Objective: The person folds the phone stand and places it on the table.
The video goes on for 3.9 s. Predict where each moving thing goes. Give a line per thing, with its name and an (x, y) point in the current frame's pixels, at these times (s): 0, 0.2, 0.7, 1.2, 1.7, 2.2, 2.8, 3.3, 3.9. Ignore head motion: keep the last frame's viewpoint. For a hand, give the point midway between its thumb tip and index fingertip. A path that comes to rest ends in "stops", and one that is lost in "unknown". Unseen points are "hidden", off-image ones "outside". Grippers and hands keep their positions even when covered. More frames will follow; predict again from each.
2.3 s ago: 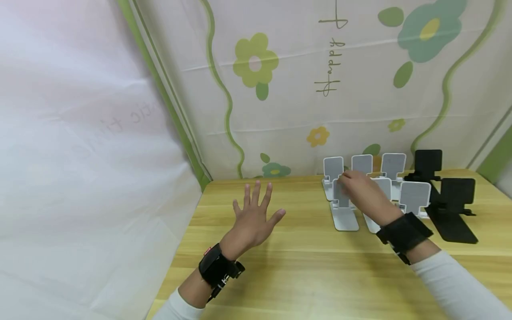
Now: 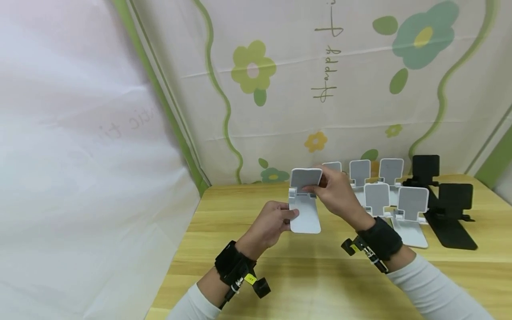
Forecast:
white folding phone stand: (304, 201) (304, 200) (299, 200) (288, 193) (288, 193) (298, 199) (299, 200) (299, 201) (295, 196)
left hand: (302, 210) (301, 211) (296, 209) (284, 194) (282, 192) (293, 198) (292, 197) (291, 198) (296, 211)
right hand: (305, 183) (304, 182) (305, 179) (296, 200) (298, 186) (302, 191) (304, 193) (306, 198) (300, 201)

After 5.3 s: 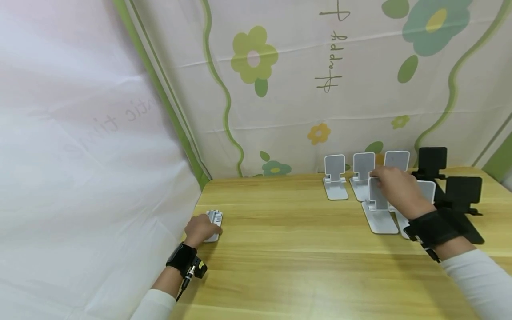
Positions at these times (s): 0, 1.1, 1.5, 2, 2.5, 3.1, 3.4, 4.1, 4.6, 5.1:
white folding phone stand: (379, 207) (334, 194) (315, 190) (312, 182) (314, 183) (309, 186) (300, 186) (298, 180) (304, 184) (304, 186)
left hand: (214, 234) (279, 195) (306, 202) (307, 202) (307, 201) (302, 200) (295, 188) (291, 184) (295, 187) (296, 188)
right hand: (375, 180) (342, 169) (324, 166) (317, 161) (317, 167) (313, 161) (305, 182) (312, 166) (313, 181) (311, 185)

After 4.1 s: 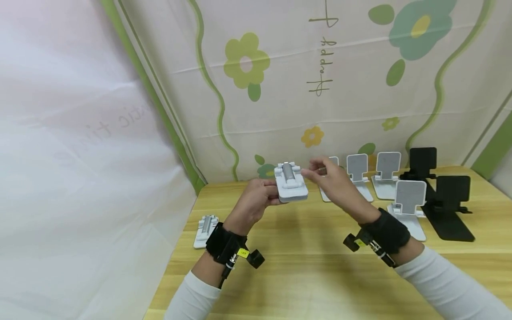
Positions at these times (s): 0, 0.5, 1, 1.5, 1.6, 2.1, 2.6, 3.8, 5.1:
white folding phone stand: (290, 182) (296, 186) (297, 187) (297, 188) (298, 186) (296, 187) (248, 205) (233, 218) (231, 222)
white folding phone stand: (410, 210) (410, 210) (410, 210) (410, 210) (410, 210) (410, 210) (410, 210) (406, 211) (339, 202)
left hand: (285, 186) (289, 189) (290, 190) (301, 193) (304, 195) (297, 200) (250, 217) (235, 231) (318, 212)
right hand: (305, 168) (306, 183) (305, 186) (305, 192) (305, 191) (307, 193) (373, 177) (408, 186) (334, 173)

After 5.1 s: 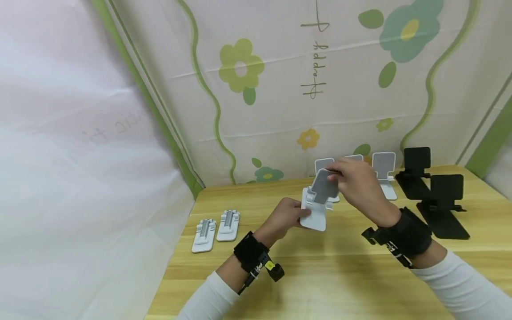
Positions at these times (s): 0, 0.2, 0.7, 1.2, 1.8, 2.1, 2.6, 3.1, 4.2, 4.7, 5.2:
white folding phone stand: (318, 201) (314, 199) (307, 187) (310, 191) (302, 191) (290, 187) (285, 185) (296, 191) (299, 193) (298, 188) (273, 205)
left hand: (314, 213) (309, 210) (308, 203) (312, 206) (303, 204) (294, 190) (286, 189) (294, 193) (300, 195) (305, 205) (279, 220)
right hand: (328, 174) (324, 173) (310, 177) (313, 175) (308, 169) (300, 189) (297, 192) (308, 185) (310, 193) (310, 193) (337, 187)

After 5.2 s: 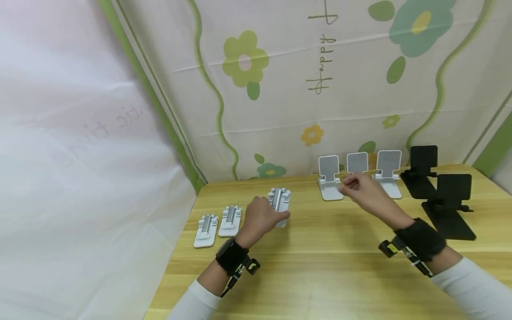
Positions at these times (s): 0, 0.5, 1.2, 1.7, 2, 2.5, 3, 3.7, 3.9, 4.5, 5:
white folding phone stand: (279, 204) (251, 214) (250, 219) (250, 222) stops
black folding phone stand: (451, 206) (451, 206) (442, 211) (446, 212) (447, 212) (393, 198) (319, 204) (311, 200) (309, 197) (309, 186) (314, 190)
left hand: (282, 218) (257, 225) (257, 232) (257, 234) (258, 234) (273, 202) (314, 211) (309, 210) (308, 208) (308, 200) (311, 202)
right hand: (342, 186) (410, 175) (451, 178) (448, 179) (448, 178) (401, 165) (327, 168) (316, 167) (315, 162) (309, 168) (314, 170)

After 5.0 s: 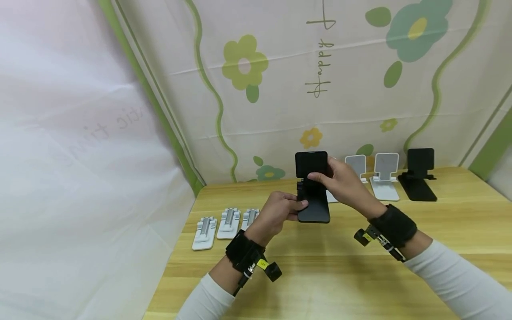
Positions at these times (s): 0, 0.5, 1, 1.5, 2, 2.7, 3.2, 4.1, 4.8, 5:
black folding phone stand: (313, 188) (313, 189) (308, 191) (304, 194) (296, 188) (296, 186) (298, 188) (301, 190) stops
left hand: (309, 204) (309, 204) (305, 205) (301, 204) (292, 192) (289, 189) (290, 191) (293, 189) (300, 195) (299, 199)
right hand: (313, 172) (313, 169) (311, 163) (310, 171) (303, 194) (310, 168) (304, 183) (307, 187) (307, 197) (304, 198)

